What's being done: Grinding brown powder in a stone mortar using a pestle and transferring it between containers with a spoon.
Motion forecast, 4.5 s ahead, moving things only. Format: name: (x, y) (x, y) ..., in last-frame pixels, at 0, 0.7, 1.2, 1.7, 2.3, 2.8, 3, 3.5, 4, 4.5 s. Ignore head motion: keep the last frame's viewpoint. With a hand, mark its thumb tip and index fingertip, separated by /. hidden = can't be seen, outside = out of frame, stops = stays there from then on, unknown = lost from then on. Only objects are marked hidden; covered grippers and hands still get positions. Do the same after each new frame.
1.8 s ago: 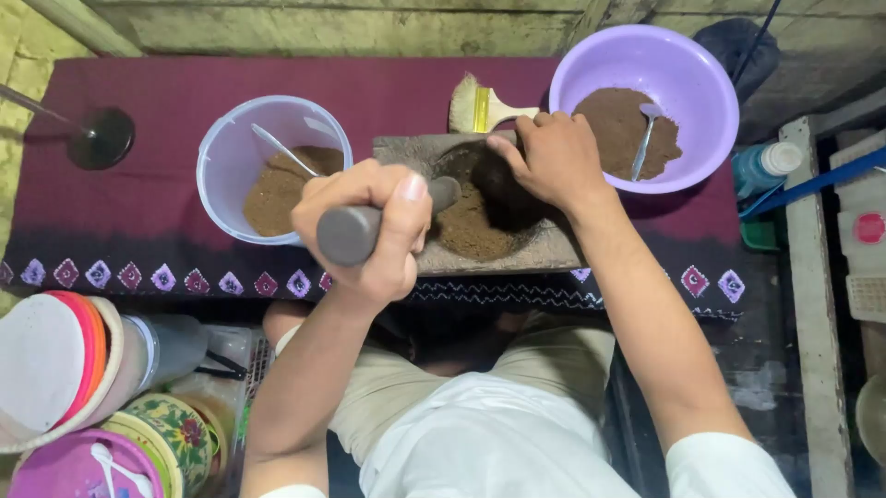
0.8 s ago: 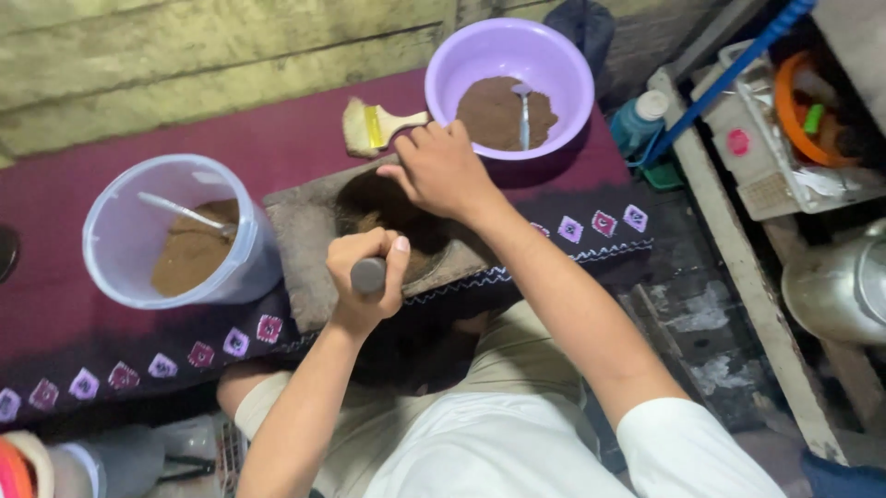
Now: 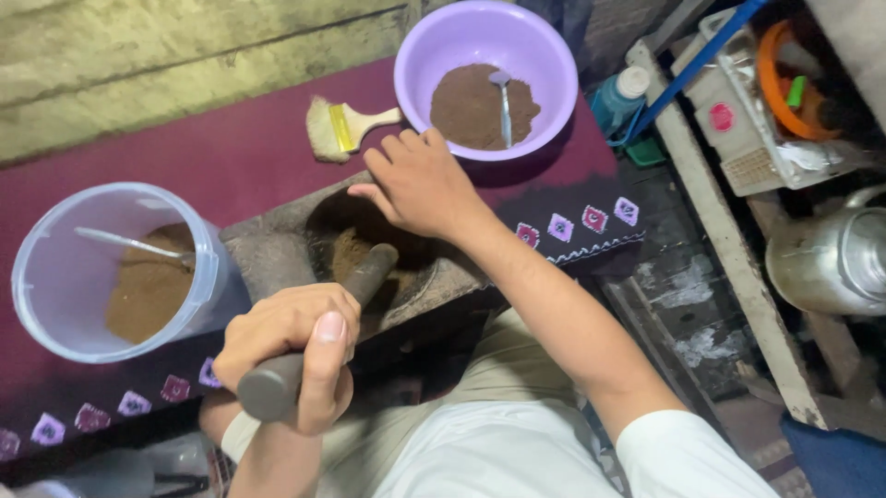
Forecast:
dark cylindrical pestle: (339, 307) (312, 328) (323, 319) (306, 332) (321, 330) (343, 292) (326, 309) (341, 276) (304, 259) (326, 271)
left hand: (337, 311)/(321, 367) (320, 315)/(306, 363) (321, 309)/(324, 370) (285, 344)/(287, 398) (309, 339)/(308, 394) (346, 274)/(356, 332) (305, 323)/(330, 380) (338, 237)/(343, 300) (307, 217)/(310, 279) (358, 237)/(348, 288)
right hand: (351, 186)/(388, 171) (350, 185)/(387, 169) (356, 188)/(385, 169) (347, 187)/(390, 171) (347, 189)/(392, 173) (355, 191)/(385, 169) (355, 190)/(385, 165) (350, 181)/(374, 152) (342, 180)/(369, 153) (344, 177)/(378, 155)

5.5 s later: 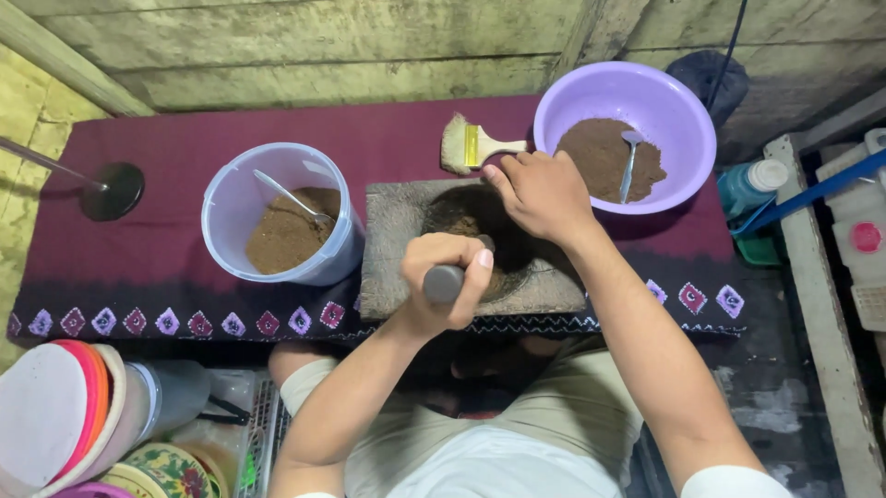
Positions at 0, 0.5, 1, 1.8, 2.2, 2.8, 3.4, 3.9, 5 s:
dark cylindrical pestle: (464, 263) (451, 256) (435, 267) (490, 307) (495, 304) (493, 315) (477, 301) (488, 291) (446, 183)
left hand: (486, 246)/(468, 294) (473, 244)/(452, 292) (456, 263)/(431, 316) (507, 315)/(475, 349) (514, 300)/(482, 332) (503, 330)/(473, 367) (468, 301)/(449, 350) (495, 285)/(466, 318) (448, 128)/(444, 151)
right hand: (486, 167)/(509, 181) (486, 170)/(513, 185) (484, 185)/(511, 192) (484, 191)/(518, 199) (486, 195)/(522, 203) (487, 193)/(523, 201) (486, 194)/(524, 201) (474, 209)/(521, 198) (496, 161)/(504, 165)

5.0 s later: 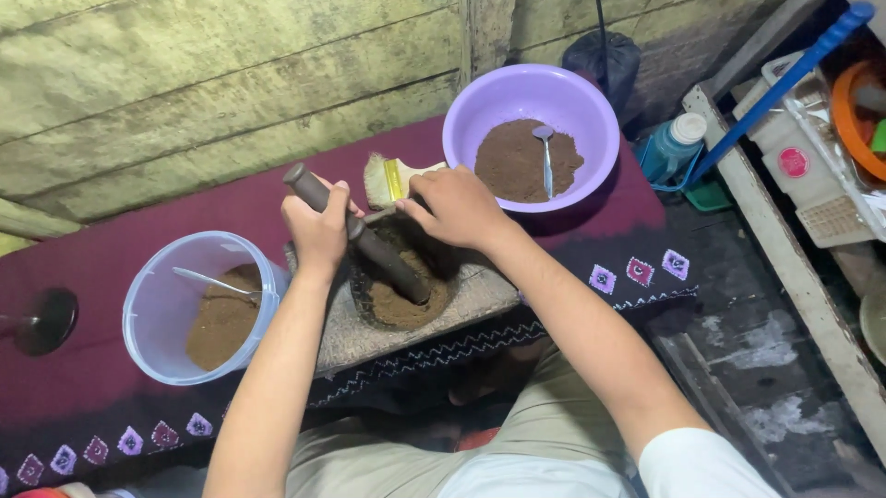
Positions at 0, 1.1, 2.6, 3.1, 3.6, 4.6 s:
dark cylindrical pestle: (360, 235) (369, 229) (382, 229) (382, 228) (379, 229) (338, 220)
metal spoon: (545, 159) (555, 166) (585, 115) (580, 95) (547, 91) (431, 257)
left hand: (346, 183)/(349, 205) (376, 194)/(349, 187) (409, 208)/(345, 169) (406, 210)/(344, 166) (384, 193)/(343, 163) (282, 156)/(299, 169)
right hand: (401, 203)/(414, 202) (554, 139)/(572, 136) (600, 108)/(601, 116) (599, 97)/(595, 95) (575, 101)/(570, 94) (423, 257)/(416, 248)

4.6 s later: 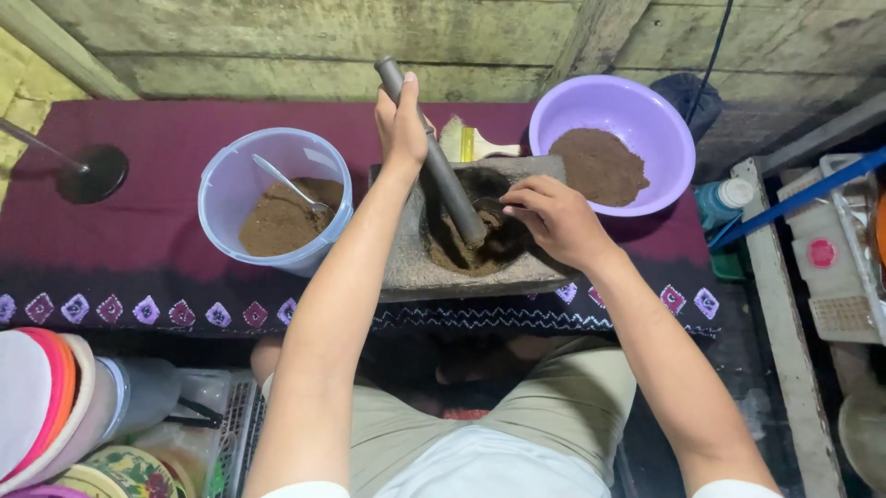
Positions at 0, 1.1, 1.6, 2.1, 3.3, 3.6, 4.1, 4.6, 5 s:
dark cylindrical pestle: (433, 155) (440, 141) (440, 140) (439, 140) (439, 137) (438, 135) (437, 139) (364, 103) (198, 130)
metal spoon: (518, 212) (484, 178) (483, 196) (487, 193) (490, 211) (490, 194) (493, 206) (491, 221) (494, 216)
left hand: (410, 77)/(414, 96) (435, 105)/(425, 105) (429, 108)/(423, 104) (425, 107)/(419, 105) (428, 104)/(405, 98) (429, 104)/(412, 99) (429, 107)/(416, 101) (363, 52)/(346, 48) (163, 60)/(158, 61)
right hand: (508, 211)/(505, 200) (487, 168)/(474, 174) (497, 190)/(496, 206) (505, 185)/(498, 198) (509, 214)/(492, 214) (517, 192)/(503, 200) (503, 213)/(499, 212) (475, 234)/(508, 221) (468, 234)/(514, 222)

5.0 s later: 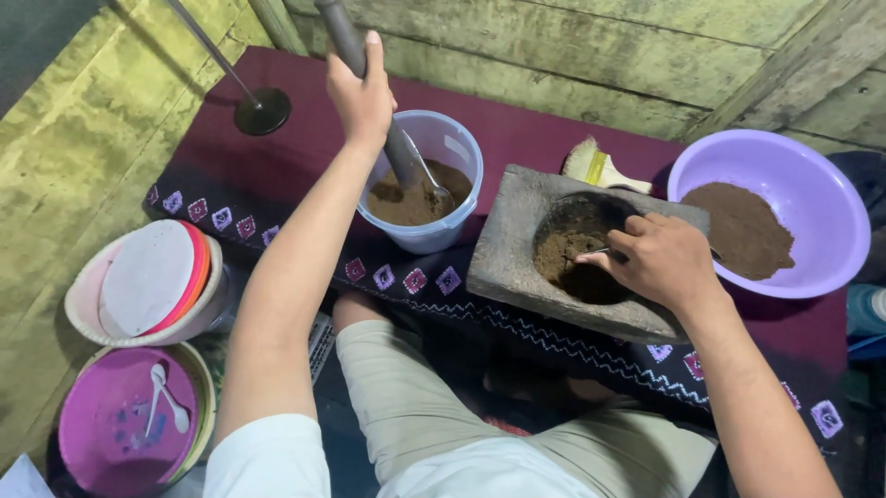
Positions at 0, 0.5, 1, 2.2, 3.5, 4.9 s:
dark cylindrical pestle: (374, 100) (389, 127) (397, 128) (421, 125) stops
metal spoon: (615, 250) (613, 252) (616, 253) (600, 260) (611, 249) (604, 251)
left hand: (370, 34)/(363, 33) (403, 88)/(400, 100) (416, 92)/(396, 115) (397, 136)/(367, 119) (579, 194)/(573, 176) (564, 212)/(574, 190)
right hand: (581, 260)/(634, 263) (581, 259)/(635, 263) (583, 260)/(639, 266) (601, 242)/(604, 244) (602, 245)/(600, 239) (601, 249)/(615, 261)

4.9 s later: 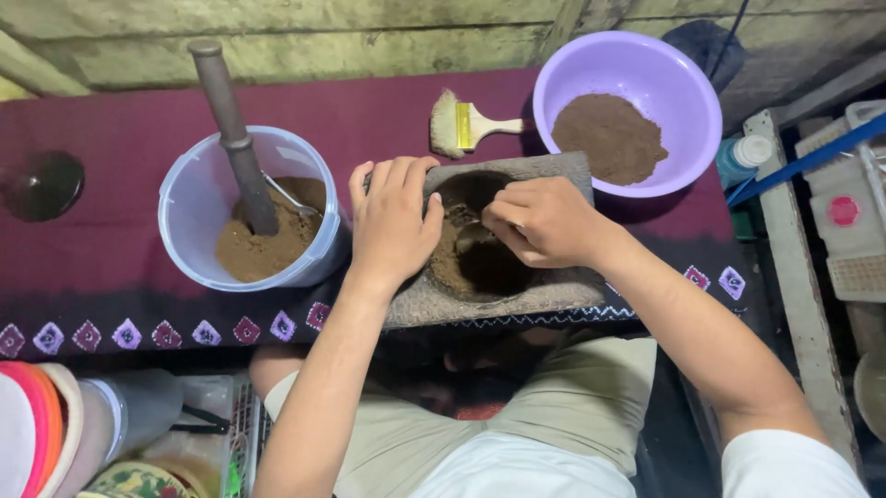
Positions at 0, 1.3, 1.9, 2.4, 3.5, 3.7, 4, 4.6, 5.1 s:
metal spoon: (491, 223) (492, 225) (487, 204) (488, 220) (488, 207) (483, 226) (477, 222) (479, 205) (491, 206)
left hand: (435, 196)/(437, 168) (423, 186)/(435, 159) (424, 184)/(434, 158) stops
right hand: (488, 222)/(505, 229) (487, 213)/(473, 215) (490, 204)/(473, 204) (486, 204)/(487, 209) (489, 198)/(485, 197) (490, 223)/(494, 227) (483, 225)/(492, 230) (482, 214)/(491, 221) (485, 201)/(478, 204)

